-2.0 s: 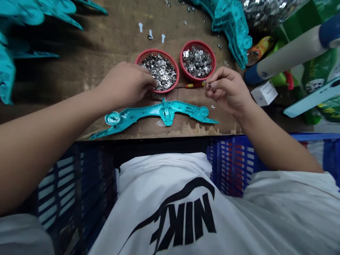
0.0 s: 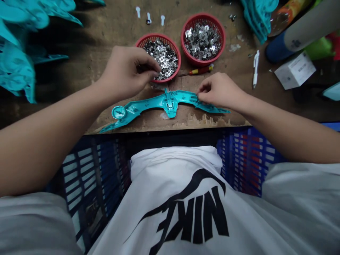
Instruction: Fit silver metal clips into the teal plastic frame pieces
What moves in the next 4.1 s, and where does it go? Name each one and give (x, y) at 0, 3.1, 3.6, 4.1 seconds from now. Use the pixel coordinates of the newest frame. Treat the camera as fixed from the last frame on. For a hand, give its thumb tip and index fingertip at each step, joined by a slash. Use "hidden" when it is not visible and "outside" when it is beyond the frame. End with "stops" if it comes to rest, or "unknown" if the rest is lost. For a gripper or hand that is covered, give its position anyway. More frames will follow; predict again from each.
teal plastic frame piece: (169, 101) (169, 101) (176, 98) (172, 104)

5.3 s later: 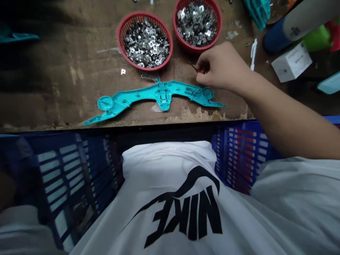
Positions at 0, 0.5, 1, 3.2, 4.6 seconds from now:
small red and yellow screwdriver: (200, 71) (202, 93) (194, 84) hidden hidden
right hand: (196, 79)/(195, 78) (197, 93)/(188, 87) (187, 93)/(182, 90) (175, 97)/(172, 92) (185, 95)/(182, 98)

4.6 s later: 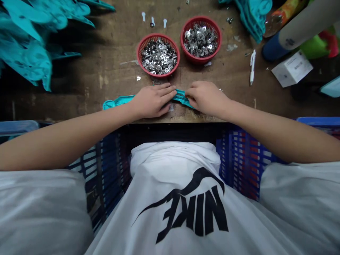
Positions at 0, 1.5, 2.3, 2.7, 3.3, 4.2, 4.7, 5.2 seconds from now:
teal plastic frame piece: (169, 98) (169, 97) (169, 99) (170, 98) (171, 98) (172, 98) (166, 101) outside
small red and yellow screwdriver: hidden (200, 83) (213, 71) stops
left hand: (169, 105)/(176, 94) (169, 106)/(179, 94) (169, 108)/(183, 95) (169, 108)/(182, 95) (168, 108)/(183, 95) (168, 106)/(176, 98) (169, 100)/(180, 91) (167, 127)/(165, 128)
right hand: (189, 98)/(186, 101) (196, 88)/(192, 87) (192, 102)/(182, 99) (193, 100)/(186, 100) (193, 101)/(183, 101) (189, 101)/(182, 98) (186, 106)/(180, 95) (229, 15)/outside

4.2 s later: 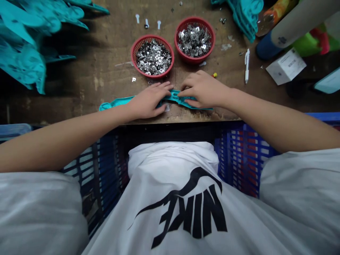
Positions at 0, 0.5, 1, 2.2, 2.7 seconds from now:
teal plastic frame piece: (168, 98) (161, 100) outside (208, 0) (208, 0)
left hand: (165, 106)/(172, 97) (164, 99)/(175, 90) (163, 127)/(162, 127) unknown
right hand: (185, 100)/(178, 97) (182, 105)/(176, 94) (223, 14)/outside (201, 107)/(193, 105) (192, 104)/(171, 92)

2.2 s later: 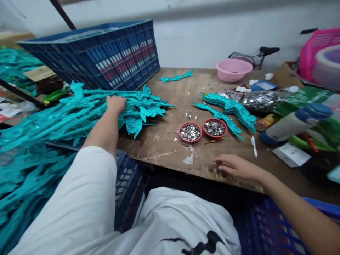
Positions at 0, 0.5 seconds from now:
right hand: (216, 167)/(211, 164) (209, 162)/(198, 153)

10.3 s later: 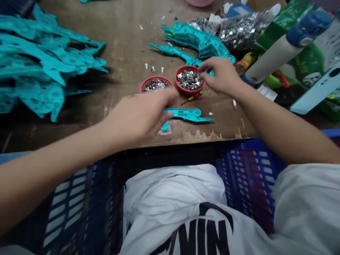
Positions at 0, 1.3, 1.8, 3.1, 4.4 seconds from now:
teal plastic frame piece: (166, 118) (166, 118) (166, 118) (160, 119) (159, 120)
left hand: (163, 122)/(173, 112) (154, 106)/(159, 106) (151, 104)/(155, 109) (163, 117)/(169, 118) (171, 119)/(170, 116)
right hand: (198, 75)/(197, 72) (193, 87)/(197, 89) (199, 87)/(197, 88) (180, 111)/(178, 117) (174, 114)/(171, 117)

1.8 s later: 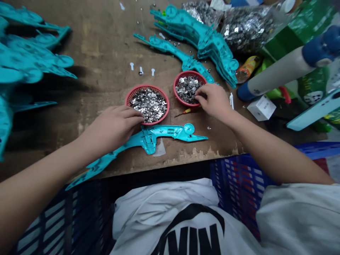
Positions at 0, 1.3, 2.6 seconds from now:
teal plastic frame piece: (148, 137) (152, 139) (151, 146)
left hand: (141, 123)/(145, 124) (156, 138)/(162, 137) (165, 145)/(164, 138)
right hand: (196, 96)/(194, 98) (175, 129)/(172, 133) (168, 137)/(164, 139)

